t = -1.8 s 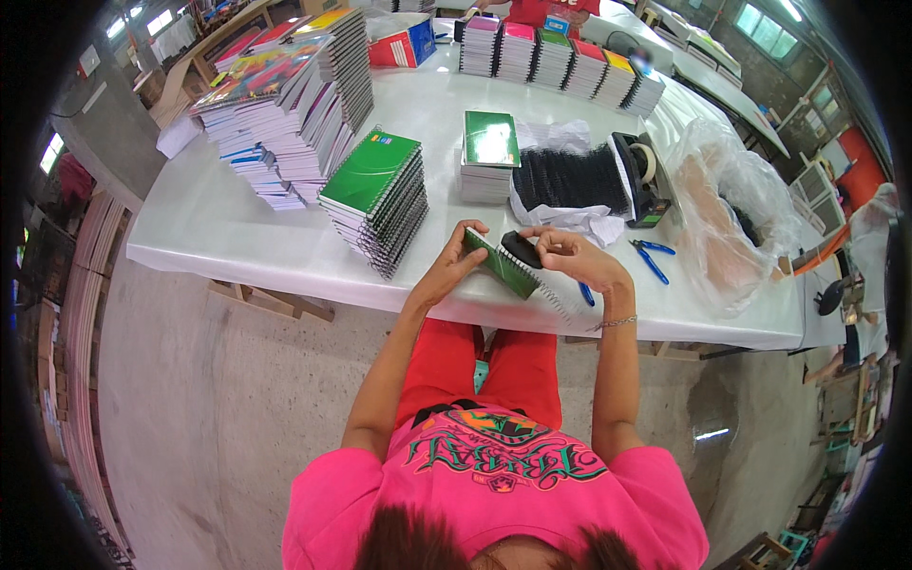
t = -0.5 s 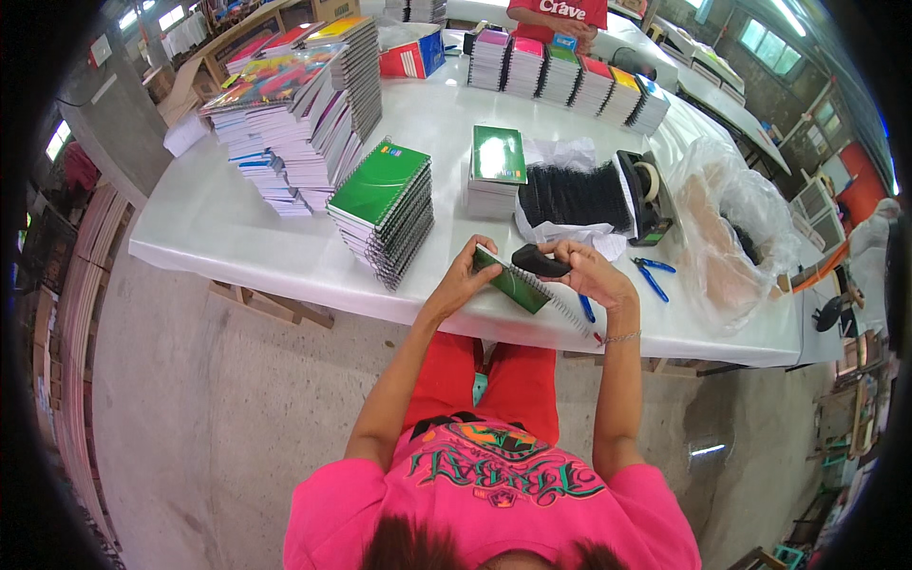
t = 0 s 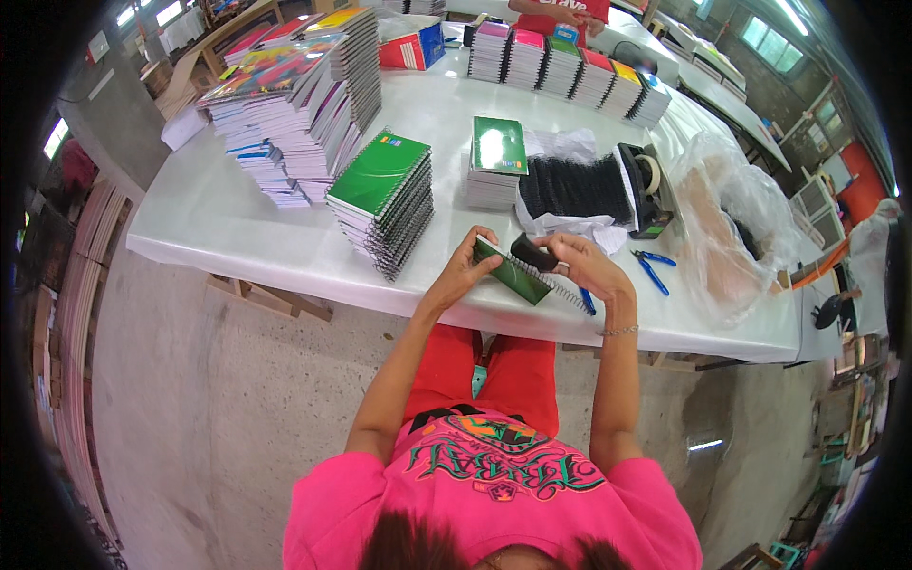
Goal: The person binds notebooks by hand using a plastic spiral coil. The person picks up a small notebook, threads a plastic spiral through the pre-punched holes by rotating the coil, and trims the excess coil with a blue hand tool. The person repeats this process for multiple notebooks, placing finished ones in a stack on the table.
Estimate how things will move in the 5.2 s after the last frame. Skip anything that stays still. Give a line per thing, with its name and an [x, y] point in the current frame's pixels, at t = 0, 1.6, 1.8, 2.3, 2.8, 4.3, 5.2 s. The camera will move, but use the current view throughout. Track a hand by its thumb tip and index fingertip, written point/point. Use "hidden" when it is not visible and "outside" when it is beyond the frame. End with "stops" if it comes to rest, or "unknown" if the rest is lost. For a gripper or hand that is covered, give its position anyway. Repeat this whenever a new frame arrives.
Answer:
black rubber pad: [533, 254] [518, 239] [538, 228] [654, 258] [647, 267] stops
blue-handled cutters: [587, 299] [587, 299] [587, 299] [587, 299] [596, 274] [497, 296] [494, 299]
left hand: [502, 260]/[496, 243] [503, 261]/[503, 218] [500, 261]/[502, 228] [490, 259]/[484, 248] [492, 266]/[484, 257] stops
right hand: [539, 254]/[542, 262] [519, 250]/[528, 247] [537, 242]/[547, 240] [599, 274]/[627, 251] [583, 282]/[606, 268] [491, 323]/[513, 287] [488, 327]/[510, 290]

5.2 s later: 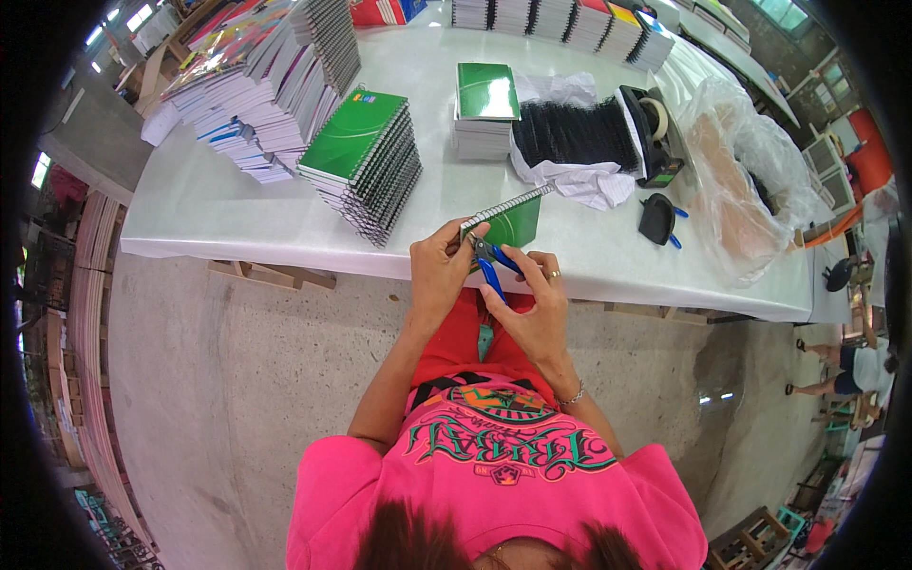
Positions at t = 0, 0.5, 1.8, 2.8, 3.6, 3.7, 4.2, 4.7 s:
green spiral-bound notebook: [509, 222] [506, 222] [355, 130] stops
green unbound notebook: [487, 91] [487, 91] [487, 91] [503, 87] [494, 209] [477, 210] [483, 218] [479, 218]
blue-handled cutters: [489, 261] [491, 264] [579, 228] stops
left hand: [482, 228]/[480, 221] [474, 239]/[477, 221] [310, 139]/[312, 144] [433, 158]/[416, 117] [475, 211]/[479, 193] [462, 212]/[470, 194] [532, 232]/[491, 203] [525, 227]/[497, 209]
right hand: [486, 290]/[508, 248] [490, 290]/[509, 252] [579, 232]/[588, 215] [510, 93]/[523, 92] [507, 101]/[523, 89] [494, 92]/[511, 81] [542, 121]/[567, 106] [549, 130]/[554, 114]

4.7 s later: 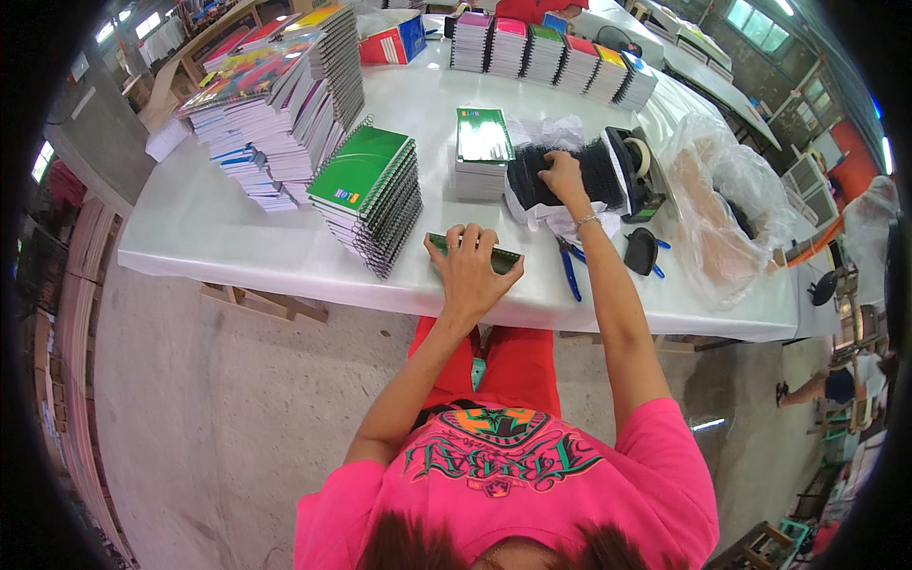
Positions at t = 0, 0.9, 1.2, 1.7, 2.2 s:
black plastic spiral coil: [549, 171] [546, 233] [539, 249] [530, 249] [525, 241]
left hand: [519, 262]/[492, 245] [517, 259]/[494, 244] [516, 258]/[494, 243] [512, 252]/[495, 236] [487, 240]/[458, 217]
right hand: [540, 171]/[544, 155] [552, 239]/[544, 222] [537, 255]/[538, 243] [528, 253]/[530, 247] [516, 242]/[523, 240]

